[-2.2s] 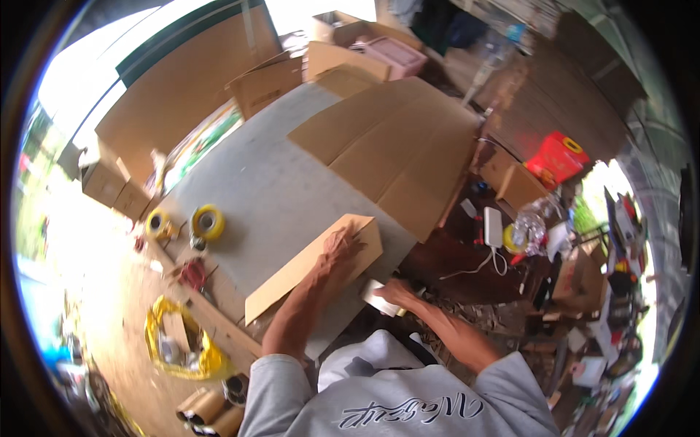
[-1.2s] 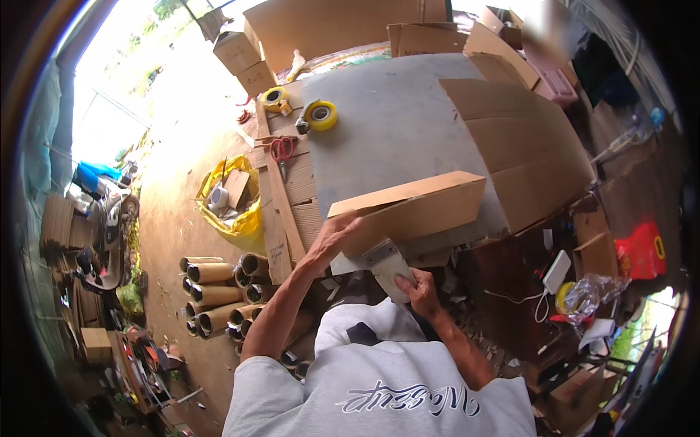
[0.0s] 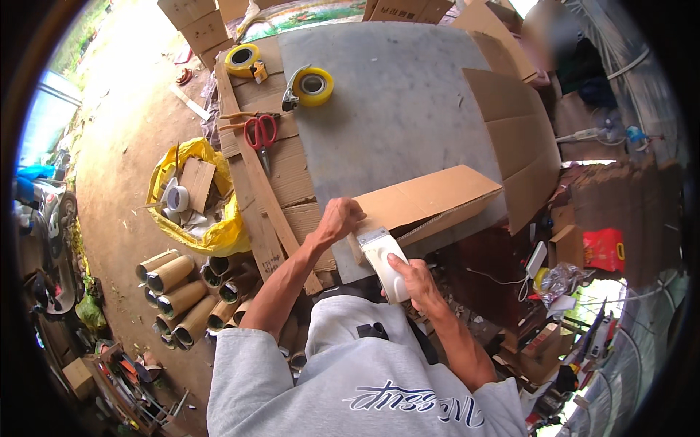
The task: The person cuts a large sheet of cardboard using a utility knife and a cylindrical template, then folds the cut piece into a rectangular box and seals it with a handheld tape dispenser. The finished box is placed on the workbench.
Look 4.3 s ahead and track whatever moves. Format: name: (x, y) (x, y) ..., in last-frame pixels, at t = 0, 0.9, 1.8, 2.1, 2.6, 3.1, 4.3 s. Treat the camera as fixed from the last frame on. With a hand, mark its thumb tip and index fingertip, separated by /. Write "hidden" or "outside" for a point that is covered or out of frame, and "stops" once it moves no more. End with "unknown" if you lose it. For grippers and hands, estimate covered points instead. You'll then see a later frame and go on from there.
white handheld tape dispenser: (386, 262) (388, 258) (392, 296) (387, 287) (375, 276) (370, 272) (382, 279)
left hand: (362, 216)/(359, 215) (374, 250)/(377, 221) (367, 251)/(376, 225) (361, 249)/(375, 222) (373, 245)/(368, 229) (377, 243)/(373, 223) (377, 240)/(372, 217)
right hand: (391, 255)/(384, 272) (392, 246)/(385, 265) (399, 296)/(391, 308) (392, 284)/(385, 299) (376, 270)/(373, 288) (372, 263)/(374, 274) (381, 268)/(377, 281)

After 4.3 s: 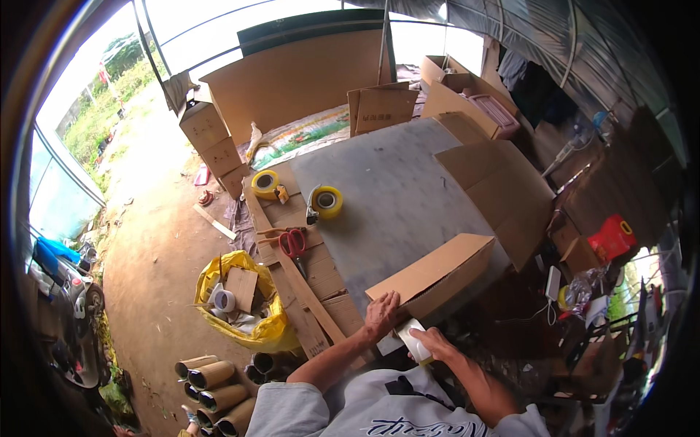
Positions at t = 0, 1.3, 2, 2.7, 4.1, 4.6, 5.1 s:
white handheld tape dispenser: (415, 340) (440, 366) (448, 364) (385, 363) (385, 351) (435, 357) (430, 340)
left hand: (403, 312)/(396, 294) (401, 312)/(388, 309) (436, 347)/(436, 345) (363, 303)/(361, 305) (398, 319)/(400, 281) stops
right hand: (411, 331)/(411, 343) (444, 364)/(441, 373) (452, 378)/(461, 370) (384, 370)/(393, 373) (373, 358)/(385, 363) (427, 369)/(440, 361) (419, 341)/(427, 348)

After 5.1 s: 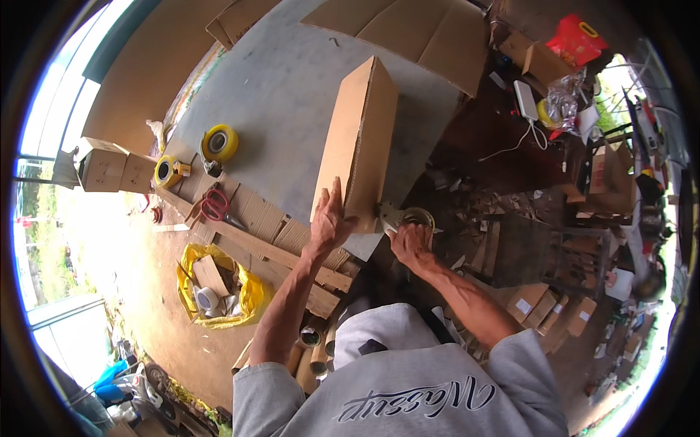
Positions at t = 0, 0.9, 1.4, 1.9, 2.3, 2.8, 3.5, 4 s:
white handheld tape dispenser: (406, 223) (422, 205) (422, 247) (403, 269) (355, 270) (344, 254) (349, 249) (389, 256)
left hand: (354, 220)/(334, 178) (330, 204)/(325, 204) (312, 197)/(312, 198) (356, 240)/(369, 236) (335, 236)/(338, 240) (311, 194)/(313, 199) (336, 186)/(323, 174) (352, 219)/(333, 171)
right hand: (394, 230)/(406, 233) (414, 207)/(424, 218) (424, 245)/(425, 256) (409, 284)/(414, 268) (359, 279)/(372, 271) (336, 268)/(354, 267) (340, 263)/(356, 263) (383, 273)/(396, 265)

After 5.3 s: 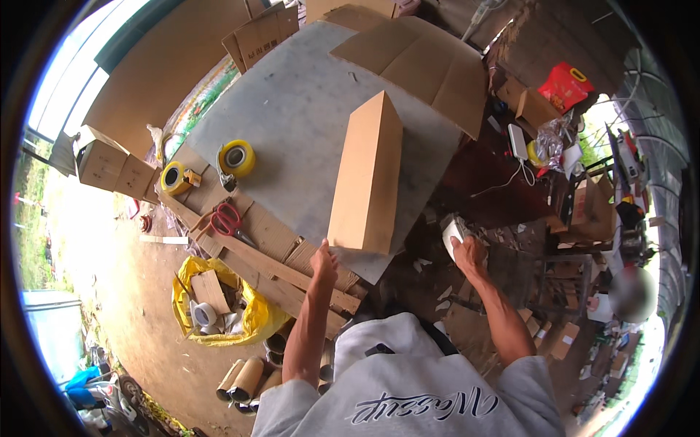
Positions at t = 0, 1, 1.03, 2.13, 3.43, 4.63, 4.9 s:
long brown cardboard box: (367, 175) (367, 175) (367, 175) (367, 175) (378, 181) stops
white handheld tape dispenser: (455, 237) (427, 282) (422, 282) (357, 287) (372, 281) (416, 252) (449, 245)
left hand: (326, 239)/(333, 245) (371, 259)/(350, 252) (371, 261)/(350, 254) (338, 256)/(340, 258) (377, 252)/(361, 207) (374, 248)/(360, 208) (375, 249)/(350, 220)
right hand: (450, 239)/(462, 246) (431, 293)/(433, 285) (428, 296)/(431, 287) (359, 298)/(372, 294) (356, 289)/(371, 289) (404, 257)/(413, 257) (442, 248)/(452, 255)

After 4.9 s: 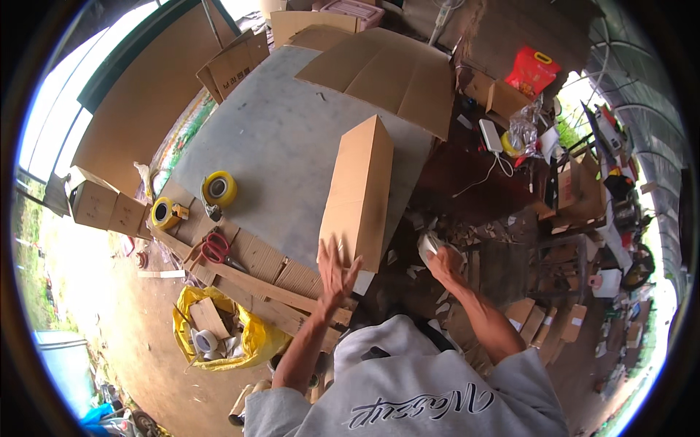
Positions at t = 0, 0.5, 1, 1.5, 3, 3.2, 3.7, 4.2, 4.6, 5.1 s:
long brown cardboard box: (359, 194) (345, 202) (361, 195) (361, 195) (361, 195) (358, 195) (360, 193) (354, 194) (350, 192) (334, 188)
white handheld tape dispenser: (434, 249) (428, 254) (408, 265) (390, 268) (385, 261) (385, 263) (388, 266) (404, 269) (411, 272) (387, 269)
left hand: (359, 261)/(331, 236) (393, 256)/(385, 247) (367, 258)/(381, 257) (357, 258)/(361, 263) (327, 260)/(316, 252) (349, 248)/(338, 243) (369, 222)/(346, 214) (339, 214)/(324, 208) (327, 208)/(321, 201) (303, 210)/(301, 219)
right hand: (427, 253)/(439, 259) (428, 251)/(438, 259) (421, 265)/(415, 262) (400, 264)/(398, 266) (391, 258)/(393, 266) (390, 260)/(394, 268) (386, 262)/(385, 269) (411, 265)/(407, 269) (419, 266)/(415, 271) (394, 266)/(390, 270)

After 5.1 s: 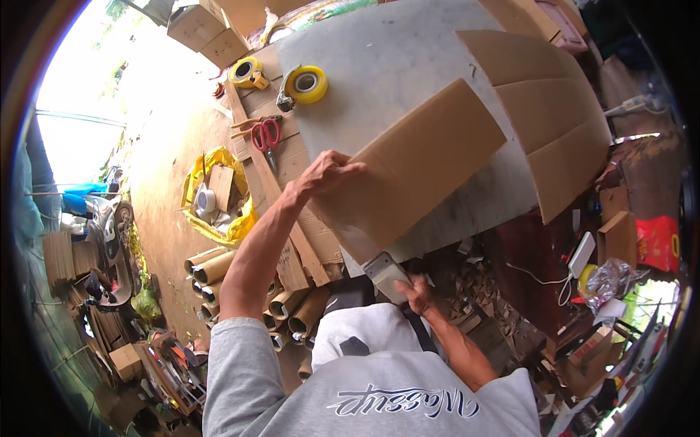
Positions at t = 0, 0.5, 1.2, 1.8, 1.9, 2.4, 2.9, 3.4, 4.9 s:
long brown cardboard box: (409, 170) (401, 158) (398, 157) (381, 140) (376, 135) (386, 140) (430, 173) (429, 174) (416, 160)
white handheld tape dispenser: (389, 277) (354, 233) (409, 279) (389, 256) (383, 249) (357, 222) (385, 260) (413, 293) (376, 241)
left hand: (362, 167)/(357, 171) (354, 154)/(350, 149) (364, 168)/(353, 153) (338, 136)/(333, 150) (330, 128)/(321, 146) (328, 133)/(322, 148) (388, 203)/(376, 180) (378, 188)/(366, 178) (367, 195)/(364, 173)
right hand: (396, 283)/(393, 279) (360, 237)/(364, 238) (412, 279)/(411, 275) (394, 257)/(394, 256) (386, 251)/(387, 250) (362, 228)/(363, 220) (389, 261)/(386, 255) (419, 297)/(421, 304) (381, 242)/(381, 243)

